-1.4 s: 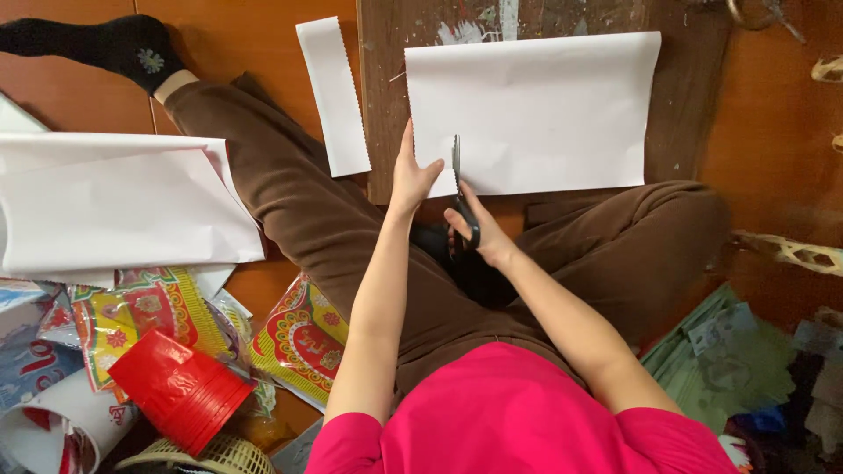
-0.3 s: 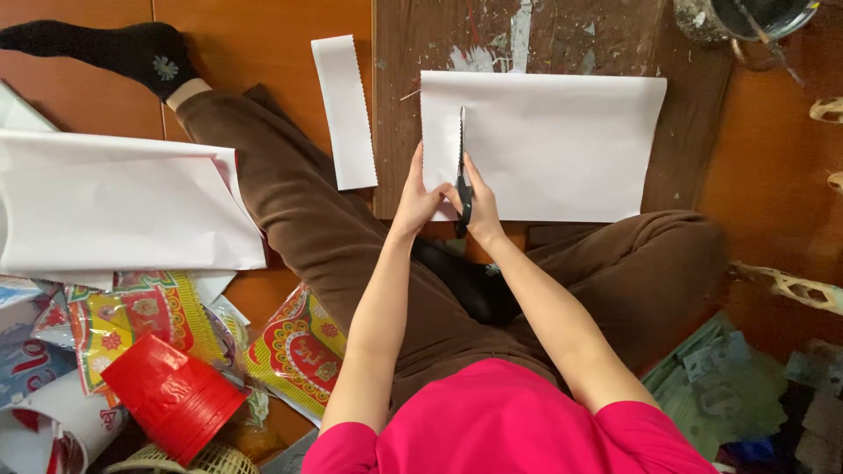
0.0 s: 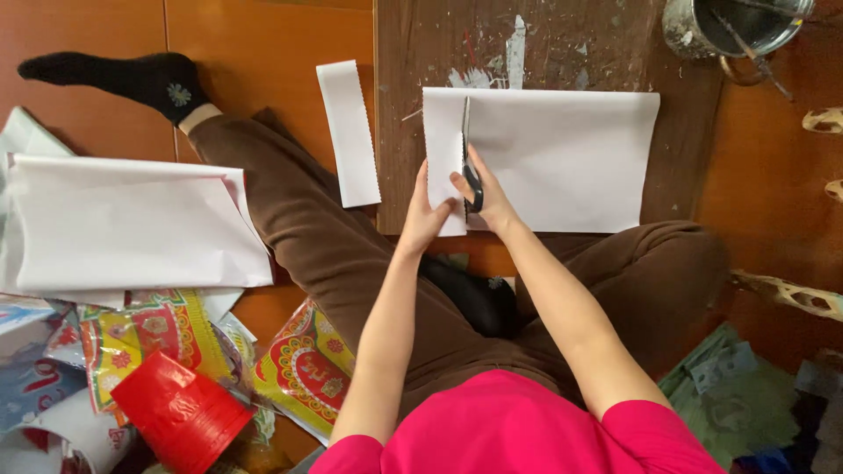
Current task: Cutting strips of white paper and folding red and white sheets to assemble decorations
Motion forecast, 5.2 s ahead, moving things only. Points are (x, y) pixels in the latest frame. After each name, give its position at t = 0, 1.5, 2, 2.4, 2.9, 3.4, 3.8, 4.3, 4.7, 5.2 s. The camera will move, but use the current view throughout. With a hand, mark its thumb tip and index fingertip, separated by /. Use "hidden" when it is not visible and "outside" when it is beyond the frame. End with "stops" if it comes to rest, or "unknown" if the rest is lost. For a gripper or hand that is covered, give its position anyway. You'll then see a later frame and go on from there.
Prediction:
black-handled pinking scissors: (470, 169) (469, 141) (538, 198) (534, 203) (517, 269) (486, 263) (484, 247) (482, 232) (478, 244) (482, 229)
folded white paper sheet: (540, 161) (554, 158) (559, 169) (554, 168) (528, 162) (530, 157) (536, 171) (534, 183) (532, 193) (535, 191)
white zigzag-edged paper strip: hidden (447, 161) (341, 128) (343, 154) stops
left hand: (456, 206)/(428, 160) (443, 192)/(425, 147) (366, 165)/(350, 136) (471, 212)/(462, 202) (460, 211)/(438, 185) (469, 219)/(445, 187) (468, 224)/(444, 191) (463, 218)/(432, 176) (462, 213)/(435, 177) (466, 203)/(435, 166)
right hand: (446, 178)/(463, 146) (443, 148)/(469, 113) (512, 206)/(542, 176) (513, 214)/(537, 185) (502, 285)/(513, 236) (467, 279)/(478, 237) (465, 259)/(477, 223) (467, 241)/(473, 214) (462, 247)/(474, 216) (460, 228)/(478, 196)

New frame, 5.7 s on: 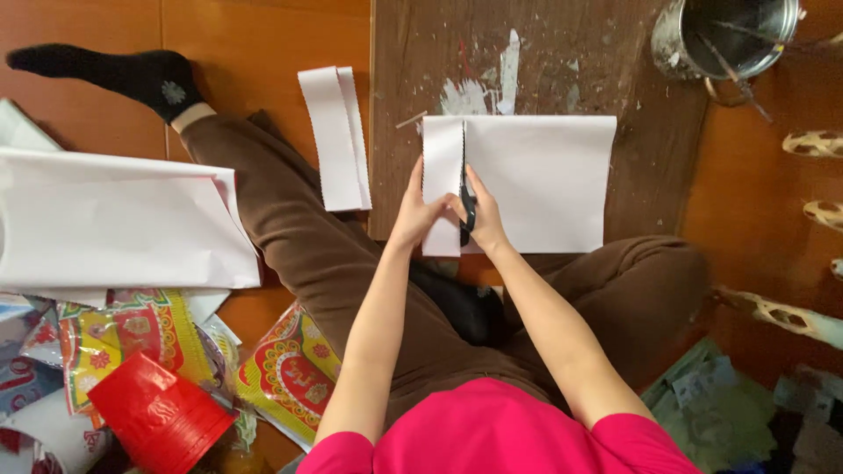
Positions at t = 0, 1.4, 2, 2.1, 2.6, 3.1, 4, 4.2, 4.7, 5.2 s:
black-handled pinking scissors: (466, 198) (527, 201) (528, 203) (529, 208) (478, 266) (466, 260) (465, 236) (463, 236) (464, 217) (466, 196)
folded white paper sheet: (529, 183) (531, 183) (536, 190) (534, 187) (487, 154) (489, 159) (496, 186) (494, 188) (496, 191) (502, 189)
white zigzag-edged paper strip: (443, 184) (324, 144) stops
left hand: (452, 199)/(423, 155) (473, 218)/(452, 206) (490, 227)/(466, 201) (481, 222)/(457, 187) (449, 209)/(407, 175) (451, 213)/(412, 176) (452, 217)/(422, 174) (453, 220)/(424, 176) (455, 221)/(426, 177) (455, 221)/(431, 174)
right hand: (443, 200)/(466, 165) (518, 222)/(535, 201) (507, 223)/(535, 204) (505, 228)/(533, 204) (462, 289)/(468, 245) (448, 278)/(461, 240) (442, 243)/(460, 212) (446, 242)/(456, 214) (446, 219)/(463, 186) (443, 204)/(465, 171)

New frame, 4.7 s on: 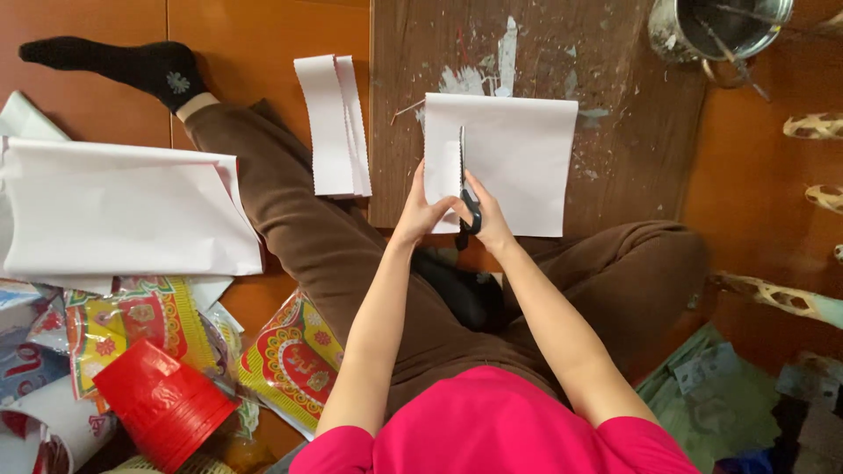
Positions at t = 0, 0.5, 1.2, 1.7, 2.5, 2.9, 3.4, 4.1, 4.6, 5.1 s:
black-handled pinking scissors: (465, 196) (467, 175) (475, 139) (469, 150) (545, 169) (541, 169) (545, 168) (526, 176) (519, 182) (478, 242)
folded white paper sheet: (498, 165) (504, 162) (516, 164) (496, 177) (496, 177) (496, 177) (500, 166) (443, 129) (449, 121) (455, 115)
white zigzag-edged paper strip: hidden hidden (446, 162) (405, 135) (327, 91) (332, 109) stops
left hand: (456, 201)/(428, 157) (456, 200)/(433, 154) (457, 199)/(431, 157) (411, 172)/(384, 129) (373, 133)/(329, 100) (447, 175)/(428, 165) (471, 171)/(448, 159) (433, 169)/(417, 158) (445, 180)/(421, 161) (446, 175)/(424, 160)
right hand: (448, 198)/(465, 166) (444, 183)/(467, 150) (452, 141)/(468, 117) (449, 151)/(467, 116) (523, 172)/(555, 144) (520, 172)/(551, 142) (523, 175)/(556, 145) (504, 192)/(527, 156) (500, 193)/(515, 159) (465, 266)/(466, 221)

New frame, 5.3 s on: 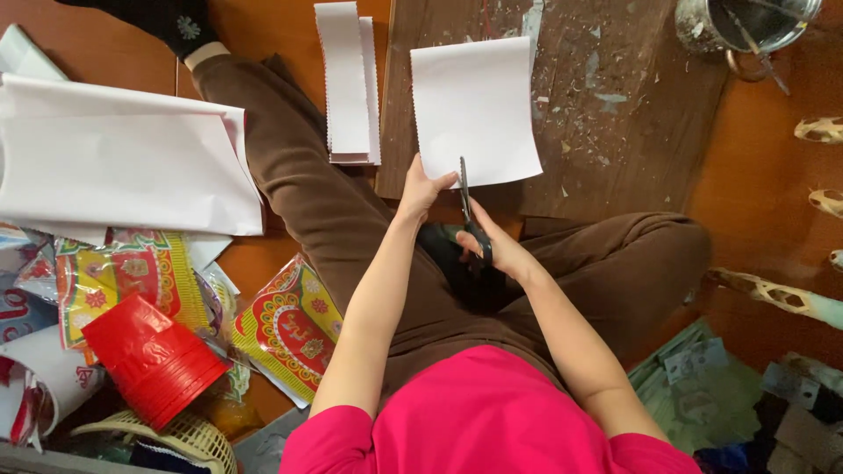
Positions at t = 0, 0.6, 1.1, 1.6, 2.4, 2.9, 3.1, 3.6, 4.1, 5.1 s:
black-handled pinking scissors: (470, 219) (471, 212) (479, 205) (485, 185) (485, 163) (494, 154) (487, 142) (539, 162) (546, 168) (529, 188)
folded white paper sheet: (476, 113) (491, 135) (496, 149) (502, 155) (511, 161) (519, 173) (517, 161) (505, 163) (505, 163) (471, 148)
white zigzag-edged paper strip: hidden hidden hidden hidden (465, 156) (464, 166) (461, 161) (341, 77) (334, 97) (334, 97)
left hand: (460, 175)/(438, 155) (464, 184)/(446, 163) (468, 186)/(444, 146) (471, 195)/(452, 151) (473, 199)/(450, 150) (472, 204)/(458, 153) (464, 198)/(454, 149) (352, 121)/(328, 64) (388, 137)/(396, 119) (456, 187)/(448, 161)
right hand: (448, 239)/(460, 199) (447, 217)/(463, 188) (460, 212)/(472, 187) (465, 190)/(478, 165) (469, 159)/(487, 137) (475, 142)/(489, 120) (465, 139)/(493, 107) (517, 168)/(541, 125) (530, 164)/(532, 168) (519, 183)/(516, 187)

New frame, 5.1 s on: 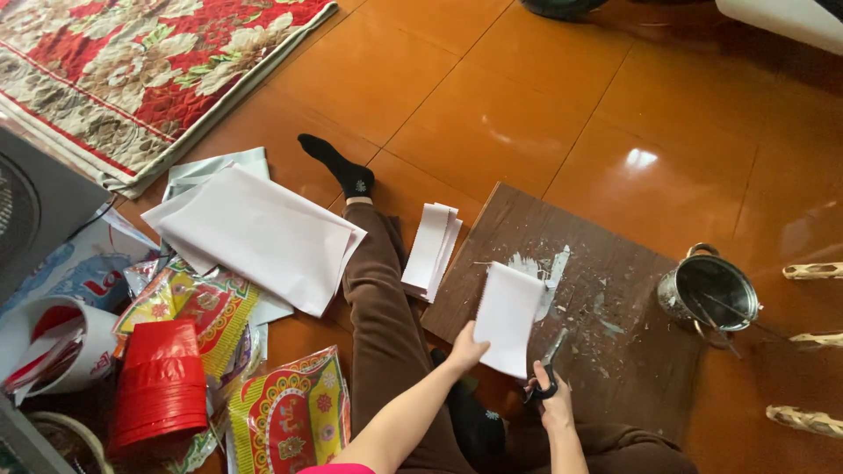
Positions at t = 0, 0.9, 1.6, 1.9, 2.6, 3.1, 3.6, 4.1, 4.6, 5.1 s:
black-handled pinking scissors: (545, 373) (525, 371) (521, 375) (524, 372) (509, 413) (491, 413) (489, 413) (492, 400) (495, 393) (500, 382)
folded white paper sheet: (507, 319) (507, 308) (504, 312) (508, 313) (505, 294) (503, 311) (506, 320) (511, 325) (514, 335) (518, 341)
left hand: (486, 347)/(485, 327) (495, 350)/(489, 322) (498, 360)/(485, 326) (489, 355)/(488, 323) (492, 336)/(487, 310) (491, 363)/(478, 334) (488, 369)/(478, 339) (491, 373)/(484, 344) (494, 372)/(483, 332) (497, 379)/(491, 337)
right hand: (538, 363)/(534, 369) (512, 371)/(526, 359) (504, 370)/(529, 358) (511, 375)/(523, 360) (504, 411)/(510, 385) (475, 406)/(492, 376) (476, 394)/(495, 374) (482, 378)/(497, 366) (487, 365)/(504, 359) (494, 357)/(514, 353)

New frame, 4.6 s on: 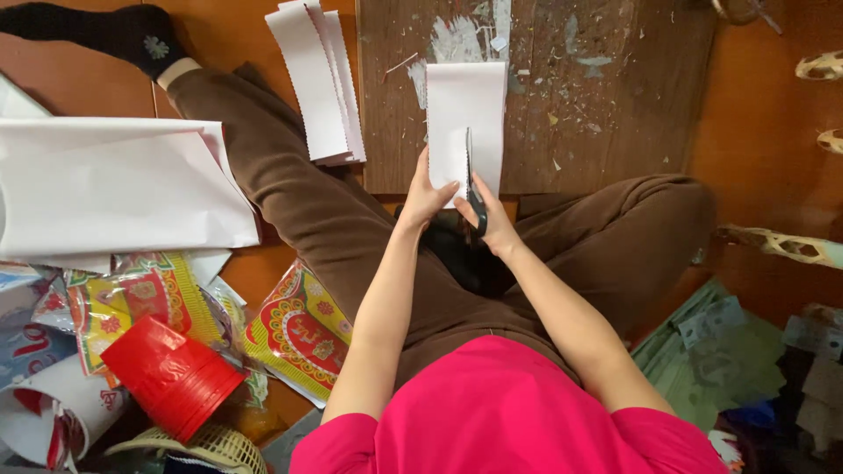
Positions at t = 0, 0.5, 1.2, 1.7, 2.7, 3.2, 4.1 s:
black-handled pinking scissors: (472, 192) (474, 177) (483, 139) (475, 138) (656, 127) (649, 120) (649, 120)
folded white paper sheet: (466, 132) (472, 137) (484, 145) (481, 142) (477, 140) (478, 145) (266, 62)
left hand: (461, 182)/(430, 140) (467, 189)/(442, 142) (466, 199)/(443, 150) (466, 192)/(442, 144) (479, 184)/(454, 136) (458, 182)/(440, 167) (282, 130)/(262, 102)
right hand: (448, 195)/(466, 166) (453, 178)/(474, 150) (466, 137)/(485, 114) (454, 135)/(480, 107) (630, 126)/(666, 117) (478, 186)/(492, 167) (303, 102)/(314, 61)

